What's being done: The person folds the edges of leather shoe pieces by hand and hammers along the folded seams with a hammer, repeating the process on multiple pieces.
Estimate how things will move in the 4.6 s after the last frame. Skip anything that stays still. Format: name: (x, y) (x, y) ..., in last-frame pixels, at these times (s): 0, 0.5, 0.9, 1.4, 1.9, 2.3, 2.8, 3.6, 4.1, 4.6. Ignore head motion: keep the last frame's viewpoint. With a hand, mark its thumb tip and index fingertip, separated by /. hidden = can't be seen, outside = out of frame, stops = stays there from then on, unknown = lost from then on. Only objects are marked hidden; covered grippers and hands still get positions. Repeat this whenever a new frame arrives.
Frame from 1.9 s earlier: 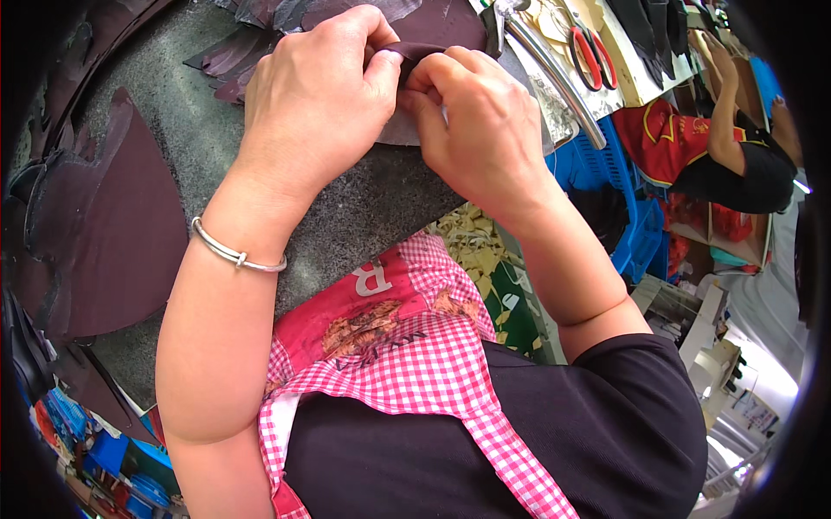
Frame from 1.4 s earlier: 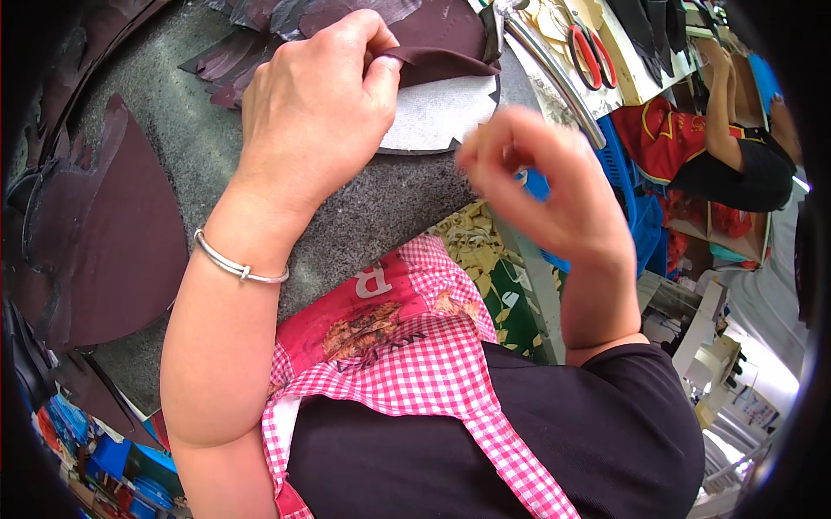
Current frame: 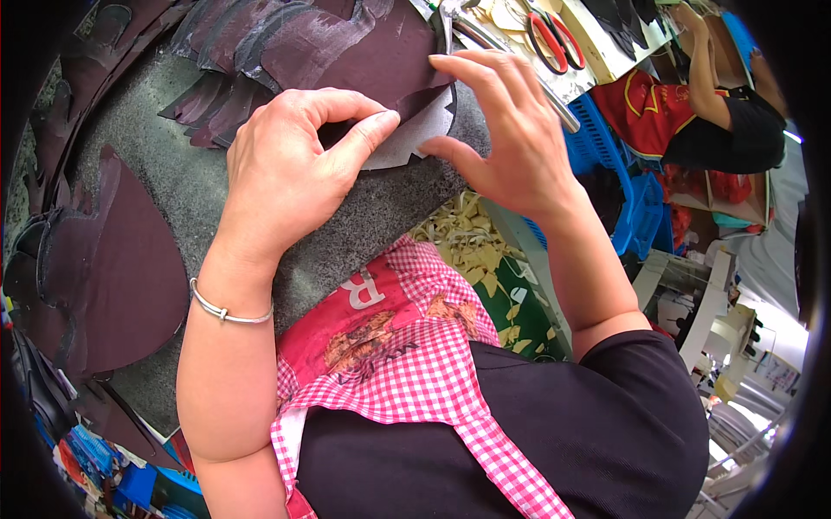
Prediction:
dark metal hammer: (440, 29) (440, 29) (440, 29) (454, 30) outside (329, 66) (334, 210) (296, 205) (294, 211) (261, 275)
maroon leather shoe piece: (364, 65) (366, 81) (370, 79) (364, 88) (384, 162) (353, 290) (349, 294) (350, 296) (353, 299) (357, 312)
left hand: (371, 124)/(363, 121) (392, 167)/(395, 146) (410, 207)/(425, 135) (302, 52)/(302, 22) (342, 100)/(378, 80) (262, 221)/(272, 213) (270, 229)/(270, 215) (266, 260)/(260, 246) (255, 281)/(245, 267) (257, 306)/(245, 295)
right hand: (433, 137)/(437, 68) (451, 130)/(433, 121) (492, 150)/(436, 135) (459, 38)/(472, 27) outside (319, 114)/(336, 75) (329, 239)/(337, 198) (310, 230)/(309, 202) (311, 230)/(315, 208) (284, 281)/(283, 255)

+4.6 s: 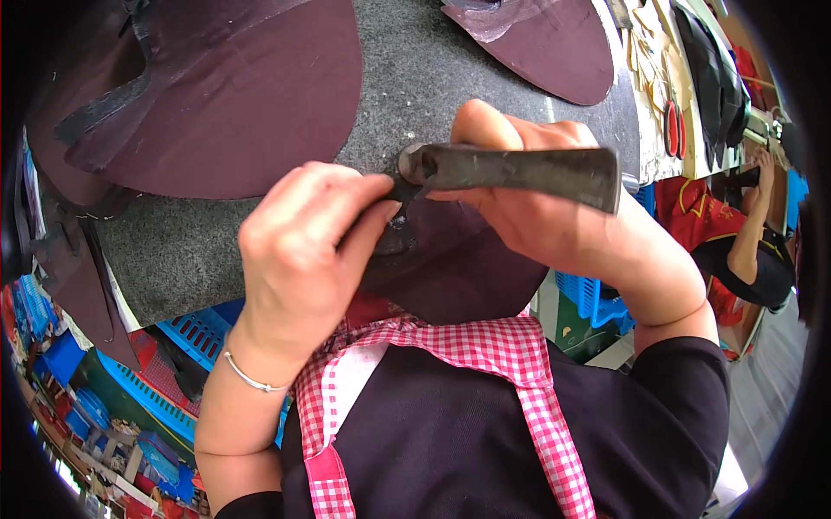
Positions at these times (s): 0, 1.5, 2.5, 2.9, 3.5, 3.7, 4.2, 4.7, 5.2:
dark metal hammer: (509, 171) (558, 108) (542, 96) (625, 38) outside outside (613, 155) (598, 173) (586, 149)
maroon leather shoe piece: (448, 259) (445, 234) (452, 233) (263, 106) (245, 69) stops
maroon leather shoe piece: (545, 45) (545, 45) (545, 45) (545, 45) (520, 56) (619, 151) (491, 242) (494, 243) (486, 243)
left hand: (376, 205)/(378, 185) (428, 148)/(438, 127) (431, 152)/(424, 96) outside outside (668, 111)/(667, 117) (471, 132)/(465, 125) (466, 149)/(476, 138) (446, 163)/(471, 152)
right hand: (441, 192)/(464, 166) (500, 139)/(510, 112) (490, 141)/(513, 123) (567, 42)/(578, 33) outside outside (558, 169)/(570, 153) (537, 184)/(558, 163) (525, 165)/(532, 147)

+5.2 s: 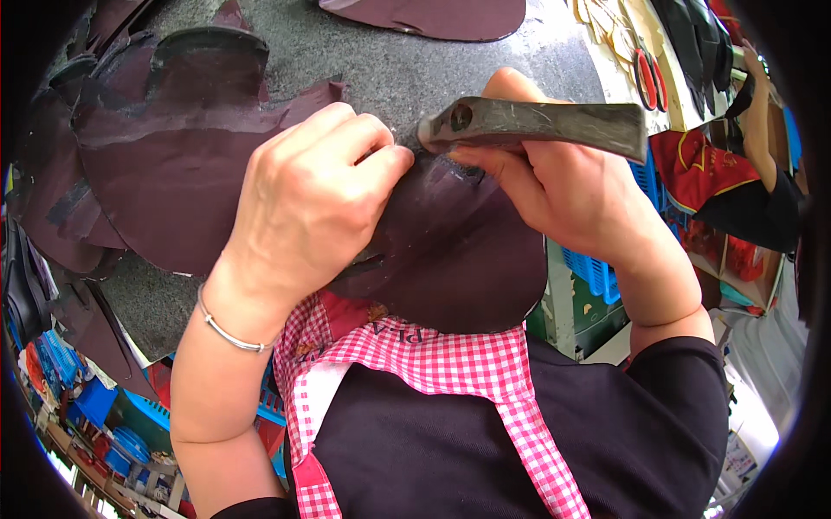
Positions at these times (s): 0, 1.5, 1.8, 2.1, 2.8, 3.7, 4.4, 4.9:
dark metal hammer: (530, 126) (556, 92) (553, 111) (539, 115) (529, 90) (576, 62) (612, 29) (598, 124)
maroon leather shoe piece: (441, 249) (396, 245) (406, 242) (407, 237) (409, 243) (334, 189) (275, 70) (275, 70)
maroon leather shoe piece: (428, 17) (428, 17) (428, 17) (428, 17) (428, 17) (428, 17) outside (418, 247)
left hand: (382, 175)/(402, 159) (408, 116)/(407, 107) (405, 144)/(418, 128) (398, 142)/(405, 129) (399, 160)/(401, 148) (311, 158)/(225, 179) outside (402, 153)/(412, 144)
right hand: (464, 160)/(471, 137) (501, 135)/(514, 115) (494, 144)/(508, 119) (480, 148)/(494, 124) (468, 141)/(477, 108) (517, 86)/(526, 74) (558, 29)/(566, 26) (527, 155)/(538, 129)

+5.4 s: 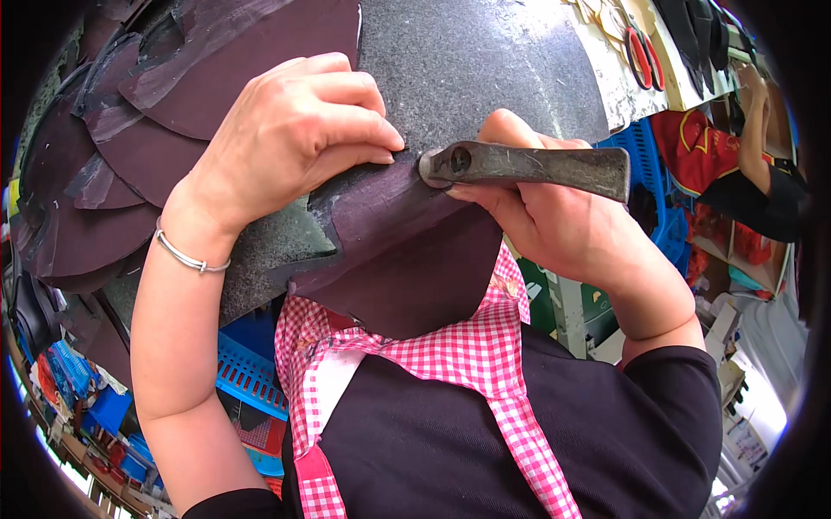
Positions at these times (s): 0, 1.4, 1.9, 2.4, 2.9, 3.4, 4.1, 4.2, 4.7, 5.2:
dark metal hammer: (522, 166) (483, 119) (446, 135) (449, 70) (504, 82) (493, 71) (495, 82) (478, 97) (465, 97) (499, 16)
left hand: (376, 159)/(384, 141) (342, 184)/(347, 162) (335, 202)/(335, 187) (319, 186)/(316, 171) (374, 154)/(376, 141) (367, 164)/(367, 151) (368, 172)/(368, 156) (372, 171)/(370, 158) (279, 199)/(259, 162) (311, 209)/(292, 187)
right hand: (452, 190)/(483, 160) (422, 164)/(428, 131) (385, 177)/(421, 138) (400, 156)/(440, 126) (454, 139)/(462, 110) (432, 134)/(438, 90) (422, 145)/(434, 109) (429, 144)/(439, 115) (409, 147)/(421, 107) (459, 22)/(481, 5)

